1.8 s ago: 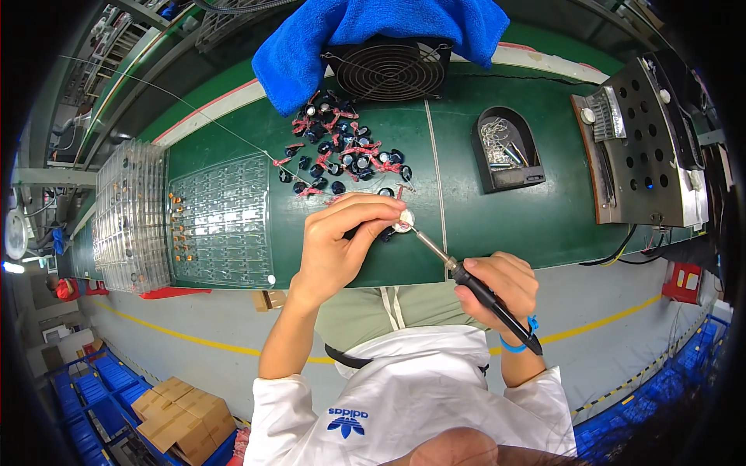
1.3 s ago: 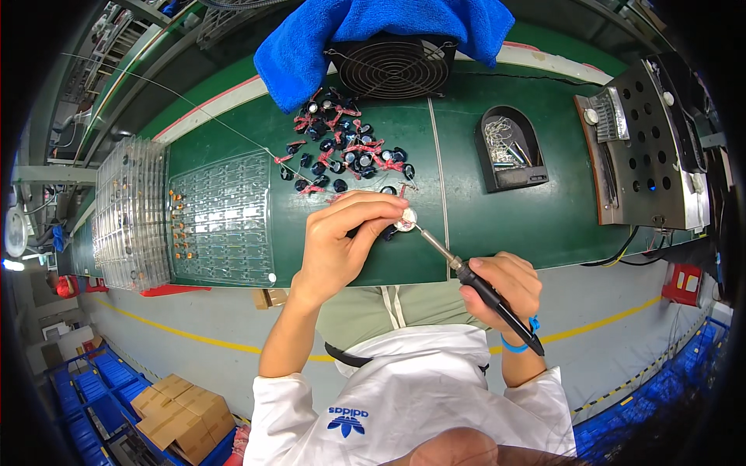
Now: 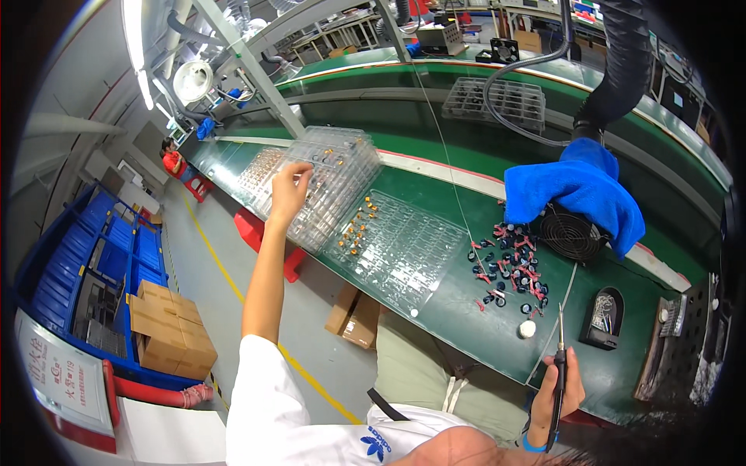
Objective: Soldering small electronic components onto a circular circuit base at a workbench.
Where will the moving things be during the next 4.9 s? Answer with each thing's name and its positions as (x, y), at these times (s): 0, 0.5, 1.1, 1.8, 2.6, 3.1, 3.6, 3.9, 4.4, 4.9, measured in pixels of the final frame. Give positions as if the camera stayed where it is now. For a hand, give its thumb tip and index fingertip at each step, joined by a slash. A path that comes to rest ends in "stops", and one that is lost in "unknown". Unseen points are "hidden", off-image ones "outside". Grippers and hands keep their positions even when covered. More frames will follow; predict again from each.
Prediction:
soldering iron with black handle: (559, 368) (558, 371) (556, 369) (568, 366) (548, 349) (552, 358) (548, 387) (545, 390) stops
black round component with red wires: hidden hidden (478, 278) (518, 336) (521, 331) stops
tiny circuit board: hidden hidden hidden hidden hidden (375, 214) (508, 314) (522, 323) stops
left hand: (308, 172)/(309, 167) (338, 188)/(345, 178) (462, 281)/(466, 273) (505, 332)/(513, 322) (407, 234)/(411, 223) (376, 221)/(376, 216) (499, 317)/(509, 312) (510, 320)/(519, 318) (513, 324)/(521, 320) (514, 326)/(523, 321)
right hand: (553, 365)/(571, 345) (547, 370)/(567, 349) (537, 368)/(565, 348) (550, 365)/(562, 348) (529, 357)/(535, 340) (531, 357)/(541, 343) (528, 396)/(556, 369) (535, 384)/(552, 372) (529, 382)/(546, 372) (530, 385)/(546, 374)

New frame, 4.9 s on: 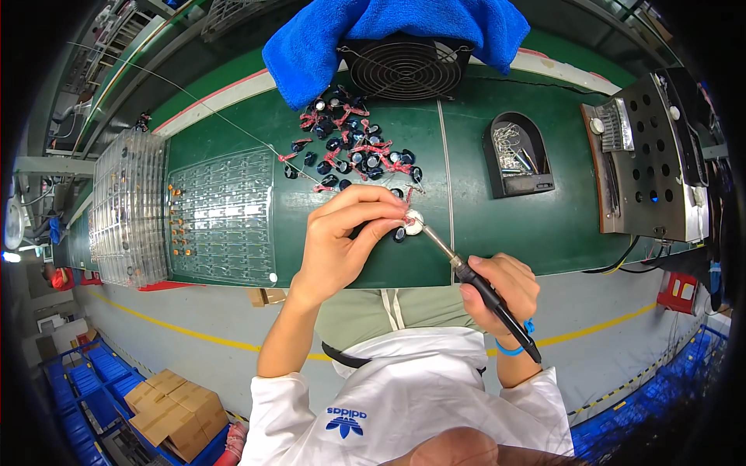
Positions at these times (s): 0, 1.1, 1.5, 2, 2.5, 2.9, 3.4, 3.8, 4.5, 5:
soldering iron with black handle: (476, 282) (475, 283) (477, 285) (517, 251) (511, 223) (506, 228) (483, 226) (487, 234) (462, 232) (447, 241)
black round component with red wires: (400, 234) (400, 235) (398, 236) (390, 234) (158, 240) (114, 238) hidden hidden hidden hidden
black round component with red wires: hidden hidden hidden hidden hidden hidden hidden (300, 168) (404, 227) (400, 231)
left hand: (395, 221)/(401, 211) (394, 221)/(404, 210) (393, 222)/(403, 211) (384, 224)/(390, 220) (164, 236)/(158, 231) (112, 237)/(108, 233) (287, 167)/(279, 155) (289, 166)/(288, 154) (394, 236)/(403, 225) (394, 227)/(402, 212)
right hand: (457, 285)/(472, 260) (458, 281)/(470, 259) (457, 285)/(472, 261) (496, 245)/(513, 222) (500, 224)/(514, 190) (491, 234)/(507, 200) (465, 239)/(465, 216) (465, 241)/(466, 223) (440, 245)/(438, 234) (429, 250)/(423, 245)

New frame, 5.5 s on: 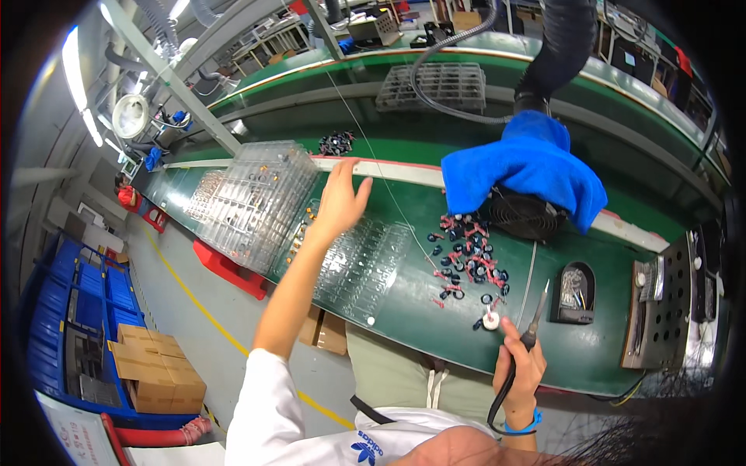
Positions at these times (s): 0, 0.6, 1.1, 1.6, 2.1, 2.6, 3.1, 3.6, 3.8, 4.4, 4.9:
handful of black wired components: (336, 143) (349, 148) (364, 135) (372, 158) (436, 280) (452, 288) (445, 279) hidden hidden hidden hidden
tiny circuit board: hidden hidden hidden hidden hidden hidden hidden hidden hidden (301, 263) (385, 286)
left hand: (372, 181)/(361, 160) (355, 127)/(327, 135) (371, 139)/(365, 130) (386, 160)/(385, 159) (442, 271)/(443, 256) (439, 317)/(447, 278) (445, 314)/(452, 294) (471, 332)/(478, 312) (467, 336)/(470, 316) (299, 268)/(297, 260) (377, 289)/(379, 281)
right hand: (501, 346)/(508, 338) (505, 358)/(511, 350) (508, 356)/(511, 351) (509, 351)/(513, 343) (506, 348)/(511, 339) (509, 346)/(513, 337) (510, 346)/(512, 336) (511, 343)/(518, 333) (504, 342)/(508, 331) (520, 345)/(526, 329) (510, 351)/(522, 337)

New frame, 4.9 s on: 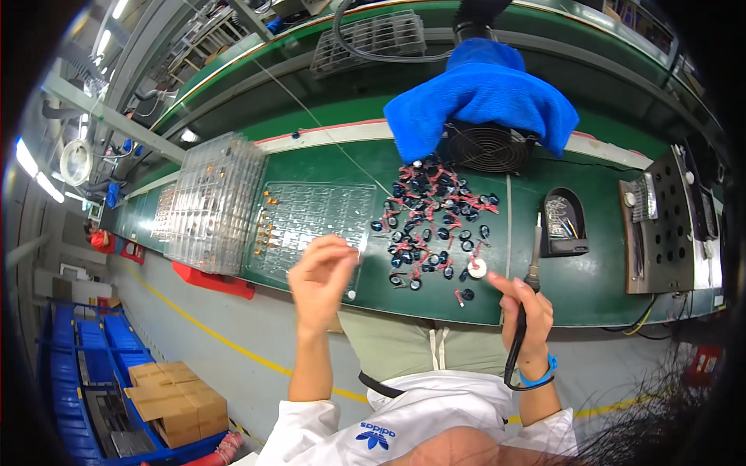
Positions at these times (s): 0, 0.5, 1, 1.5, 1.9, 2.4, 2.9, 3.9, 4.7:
soldering iron with black handle: (530, 287) (524, 326) (510, 325) (510, 325) (514, 326) (512, 327) (509, 325) (559, 281) (558, 293)
black round component with red wires: (464, 275) (464, 275) (464, 275) (464, 275) (461, 272) (462, 273) (461, 272) (289, 206) hidden
tiny circuit board: (356, 253) (474, 261) (471, 264) (471, 264) (471, 264) (471, 265) (471, 264) hidden hidden
left hand: (349, 259)/(347, 250) (464, 264)/(469, 256) (459, 265)/(466, 256) (460, 265)/(468, 256) (461, 264)/(468, 257) (461, 268)/(467, 258) (462, 267)/(467, 259) (287, 196)/(284, 187) (416, 102)/(427, 83)
right hand: (506, 295)/(515, 277) (508, 331)/(523, 304) (497, 324)/(513, 308) (497, 326)/(513, 309) (501, 329)/(516, 310) (498, 330)/(514, 310) (496, 329)/(512, 309) (547, 287)/(559, 260) (531, 303)/(547, 282)

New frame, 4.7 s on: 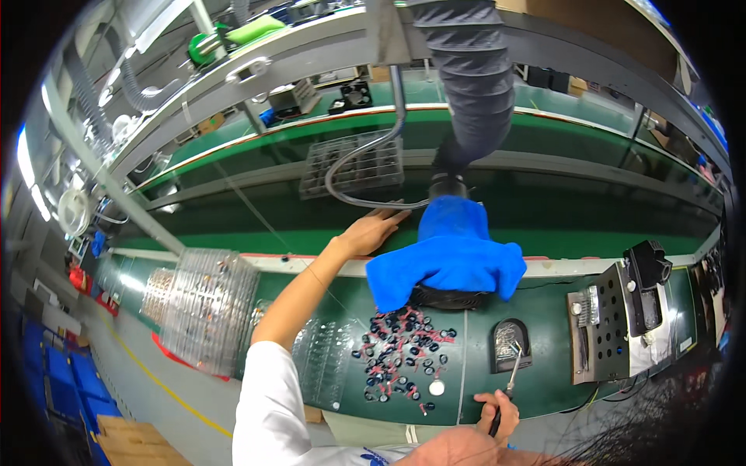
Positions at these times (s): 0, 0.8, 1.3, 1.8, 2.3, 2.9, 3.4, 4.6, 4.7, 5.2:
soldering iron with black handle: (507, 396) (504, 400) (494, 396) (478, 391) (474, 392) (465, 394) (462, 383) (472, 368) stops
black round component with red wires: (286, 257) (303, 260) (364, 362) (437, 390) (433, 388) (434, 390) (429, 390) hidden hidden (428, 390)
left hand: (391, 231)/(402, 212) (300, 258)/(303, 255) (348, 361)/(349, 354) (421, 390)/(430, 389) (417, 391)/(431, 392) (421, 397)/(429, 397) (421, 383)/(427, 369) (400, 381)/(399, 365) (403, 381)/(402, 365) (424, 377)/(423, 359)
right hand: (484, 406)/(498, 389) (487, 407)/(495, 392) (475, 402)/(479, 393) (458, 397)/(464, 386) (455, 396)/(459, 387) (446, 400)/(449, 390) (435, 392)/(441, 380) (434, 382)/(452, 366) (435, 380)/(452, 368) (451, 378)/(456, 369)

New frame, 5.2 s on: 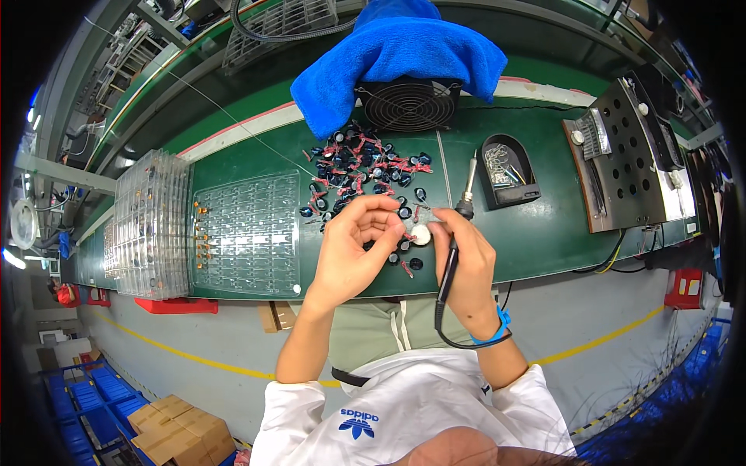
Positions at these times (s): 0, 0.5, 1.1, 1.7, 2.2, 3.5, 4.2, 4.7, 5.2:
soldering iron with black handle: (463, 213) (465, 246) (459, 205) (458, 208) (464, 249) (484, 248) (480, 289) (472, 293) (469, 291)
tiny circuit board: hidden hidden hidden hidden hidden (240, 210) (397, 214) (417, 229) (417, 231)
left hand: (400, 229)/(394, 205) (406, 227)/(401, 203) (380, 234)/(376, 211) (402, 230)/(399, 206) (405, 223)/(403, 199) (235, 213)/(229, 202) (387, 217)/(391, 205) (408, 232)/(410, 222) (408, 233)/(412, 223)
right hand: (436, 227)/(441, 211) (436, 256)/(436, 246) (413, 227)/(434, 216) (427, 224)/(435, 217) (442, 259)/(442, 257) (459, 263)/(464, 246) (464, 290)/(476, 267) (460, 286)/(469, 272) (456, 284)/(461, 269)

